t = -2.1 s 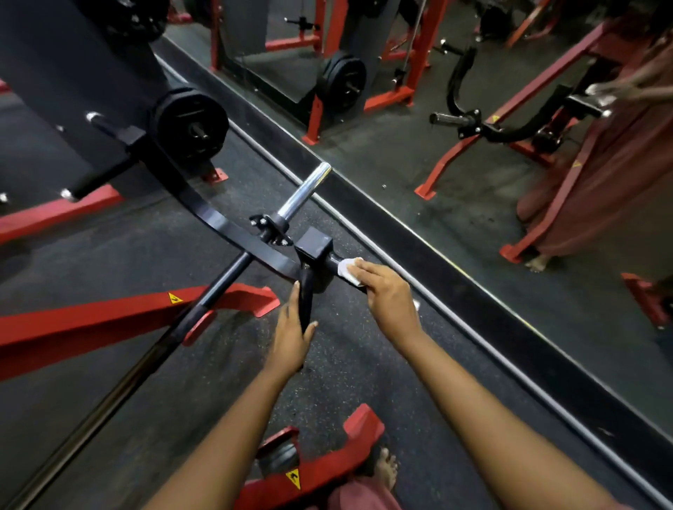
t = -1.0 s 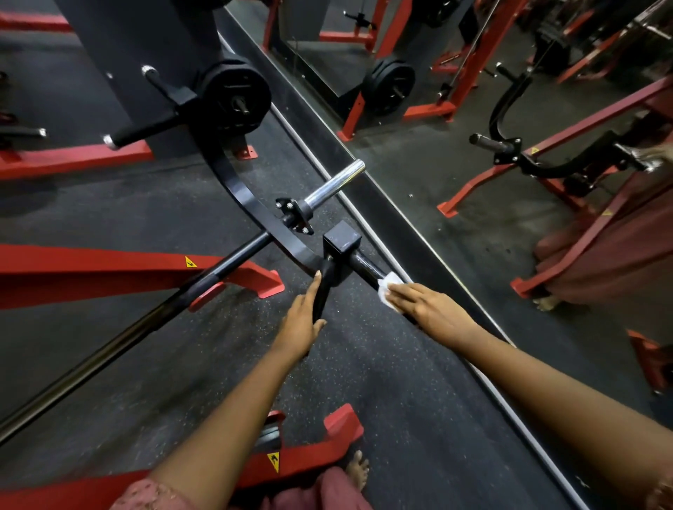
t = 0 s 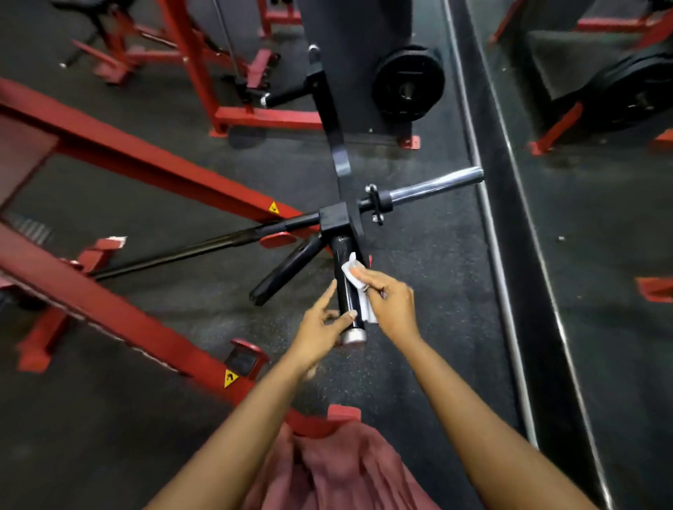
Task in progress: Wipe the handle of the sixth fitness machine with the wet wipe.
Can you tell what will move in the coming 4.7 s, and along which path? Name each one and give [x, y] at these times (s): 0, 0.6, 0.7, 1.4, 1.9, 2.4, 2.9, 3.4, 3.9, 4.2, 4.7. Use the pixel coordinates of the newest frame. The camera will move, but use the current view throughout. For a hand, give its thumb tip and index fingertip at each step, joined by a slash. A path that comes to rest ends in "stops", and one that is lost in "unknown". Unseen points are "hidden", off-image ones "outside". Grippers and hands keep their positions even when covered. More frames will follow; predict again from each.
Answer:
white wet wipe: [357, 280] [357, 272] [359, 289] [357, 314] [369, 376] [339, 349] [355, 348] [354, 345] [296, 451] outside outside
left hand: [355, 315]/[338, 279] [366, 337]/[340, 289] [367, 337]/[340, 290] [350, 337]/[343, 302] [357, 320]/[356, 326] [360, 321]/[359, 326] [338, 319]/[372, 312] [343, 328]/[370, 316] [315, 397]/[354, 383] outside outside
right hand: [370, 294]/[355, 272] [370, 284]/[356, 261] [372, 302]/[358, 279] [376, 339]/[356, 312] [377, 367]/[381, 347] [329, 367]/[349, 350] [340, 359]/[363, 347] [330, 358]/[357, 346] [284, 471]/[313, 456] outside outside

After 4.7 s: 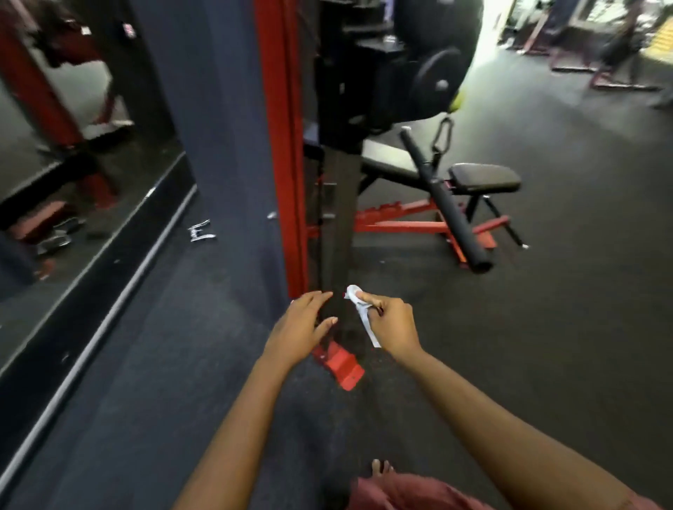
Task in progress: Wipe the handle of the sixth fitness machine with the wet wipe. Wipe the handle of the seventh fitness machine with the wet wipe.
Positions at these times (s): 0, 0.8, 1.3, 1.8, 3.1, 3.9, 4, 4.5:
white wet wipe: [360, 306] [577, 336] [613, 228] [487, 138] [461, 155] [459, 176] [479, 193] [469, 175]
black straight cable bar: [435, 187] [435, 187] [435, 187] [435, 187] [441, 141] [483, 144] [487, 152] [495, 149]
left hand: [335, 317]/[330, 288] [535, 345]/[539, 325] [567, 227]/[561, 211] [468, 150]/[454, 135] [491, 187]/[481, 192] [528, 214]/[529, 221] [531, 217]/[532, 225] [542, 219]/[538, 227]
right hand: [376, 312]/[358, 295] [593, 349]/[583, 330] [622, 233]/[610, 222] [500, 143]/[486, 137] [463, 158]/[458, 153] [468, 184]/[457, 178] [486, 197]/[477, 192] [478, 183]/[467, 178]

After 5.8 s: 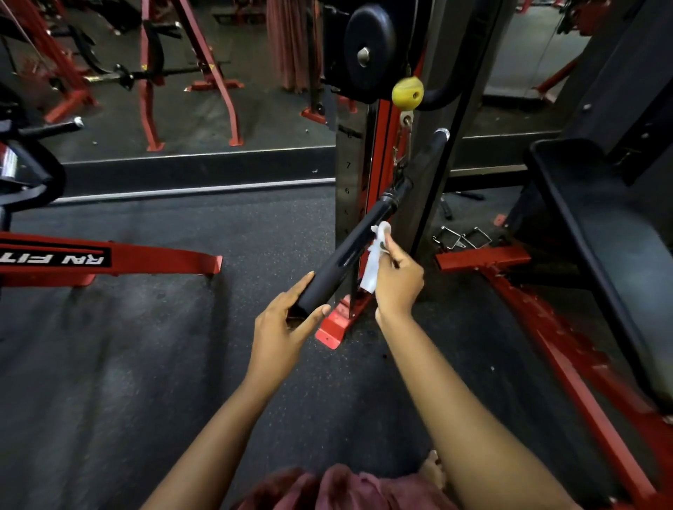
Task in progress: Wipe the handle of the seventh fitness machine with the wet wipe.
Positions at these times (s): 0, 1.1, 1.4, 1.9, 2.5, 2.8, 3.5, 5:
white wet wipe: [375, 256] [309, 277] [342, 230] [350, 223] [346, 262] [323, 308] [309, 353] [337, 318]
black straight cable bar: [395, 196] [362, 197] [359, 197] [360, 196] [373, 201] [380, 211] [356, 231] [348, 189]
left hand: [326, 310]/[312, 272] [311, 315]/[294, 285] [307, 312]/[291, 283] [307, 314]/[290, 284] [312, 316]/[297, 283] [306, 307]/[312, 294] [314, 297]/[317, 311] [318, 287]/[334, 261]
right hand: [383, 258]/[384, 237] [331, 282]/[319, 276] [359, 234]/[347, 231] [364, 235]/[352, 234] [356, 278]/[344, 260] [329, 330]/[323, 302] [325, 372]/[320, 342] [333, 332]/[339, 315]

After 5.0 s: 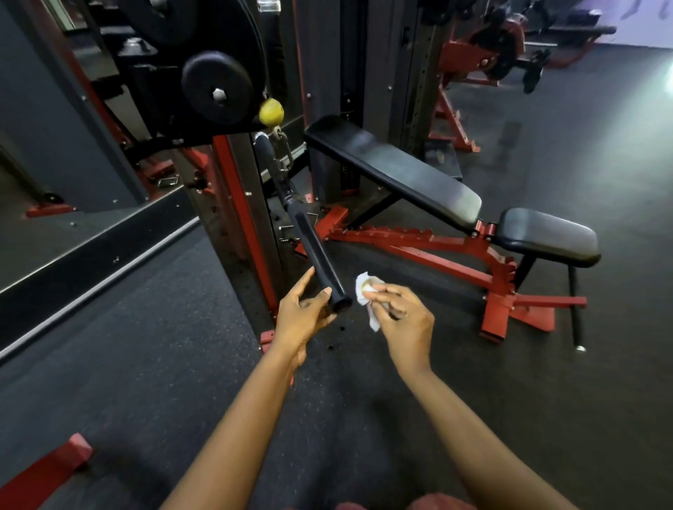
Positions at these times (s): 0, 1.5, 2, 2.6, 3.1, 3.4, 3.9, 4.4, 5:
white wet wipe: [367, 293] [301, 165] [294, 153] [303, 148] [301, 152] [308, 146] [319, 145] [305, 146] [299, 145]
black straight cable bar: [292, 204] [293, 197] [296, 179] [286, 186] [287, 186] [286, 189] stops
left hand: [331, 290]/[316, 267] [300, 197]/[273, 205] [302, 185]/[280, 186] [295, 192]/[282, 170] [294, 189]/[284, 167] [293, 192]/[283, 171] [297, 197]/[285, 172] [294, 198]/[283, 176] [302, 198]/[285, 176]
right hand: [371, 306]/[369, 288] [310, 169]/[295, 163] [305, 159]/[293, 152] [310, 148]/[298, 142] [311, 157]/[299, 148] [317, 151]/[308, 146] [324, 146]/[316, 140] [316, 149]/[304, 142] [304, 144]/[292, 142]

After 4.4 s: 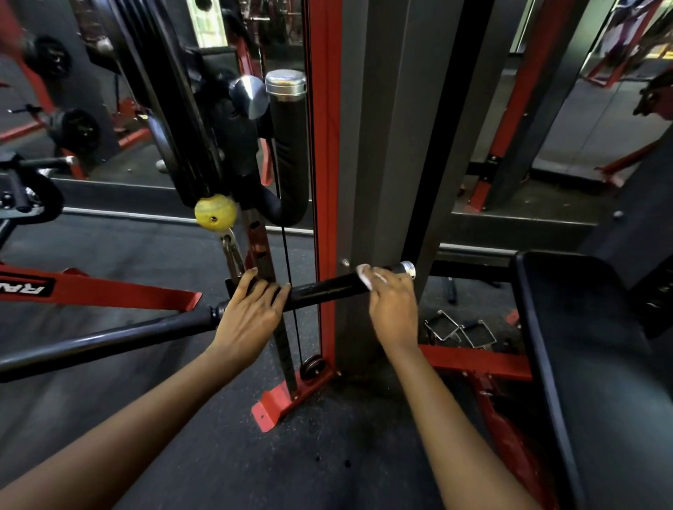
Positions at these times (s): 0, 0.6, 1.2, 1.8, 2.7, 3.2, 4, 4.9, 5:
white wet wipe: [365, 276] [369, 268] [415, 272] [393, 273] [421, 301] [417, 307] [300, 313] [271, 342] [294, 321]
black straight cable bar: [246, 309] [251, 306] [246, 306] [240, 307] [240, 310] [224, 315] [201, 318] stops
left hand: [254, 316]/[272, 284] [262, 325]/[274, 287] [365, 288]/[367, 262] [365, 296]/[365, 267] [385, 290]/[404, 254] [368, 314]/[396, 275] [280, 296]/[291, 265] [245, 290]/[256, 257] [244, 269]/[252, 232]
right hand: [378, 290]/[367, 270] [375, 272]/[366, 258] [417, 284]/[408, 273] [403, 284]/[393, 269] [435, 289]/[433, 272] [425, 294]/[421, 276] [314, 302]/[319, 292] [284, 330]/[298, 315] [305, 314]/[318, 295]

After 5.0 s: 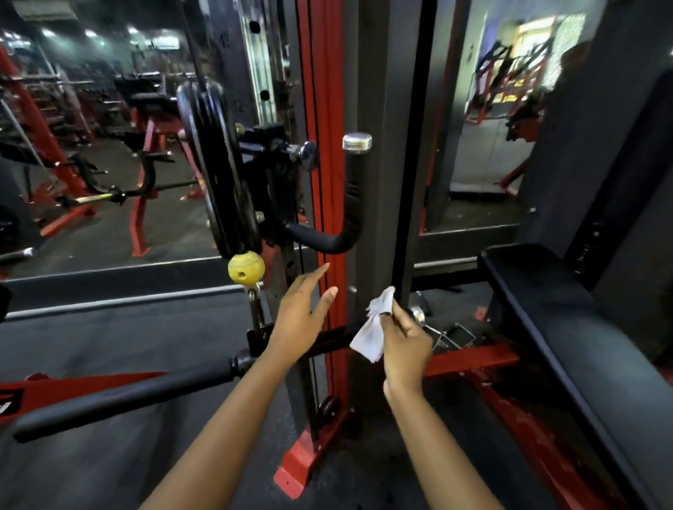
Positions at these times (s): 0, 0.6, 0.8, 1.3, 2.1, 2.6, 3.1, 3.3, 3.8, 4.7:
white wet wipe: [373, 326] [370, 170] [365, 186] [364, 164] [358, 221] [304, 226] [328, 236] [304, 219] [323, 240] [369, 166]
left hand: [335, 287]/[327, 259] [357, 173]/[350, 163] [359, 183]/[359, 167] [379, 180]/[359, 167] [368, 208]/[325, 194] [367, 212]/[329, 191] [359, 225]/[350, 187] [361, 223]/[349, 187] [357, 226]/[340, 192] [353, 208]/[346, 189]
right hand: [382, 317]/[387, 299] [374, 184]/[374, 159] [369, 201]/[370, 179] [368, 176]/[363, 153] [362, 231]/[357, 210] [312, 227]/[300, 224] [330, 229]/[316, 220] [313, 222]/[296, 217] [325, 234]/[313, 229] [376, 183]/[369, 155]

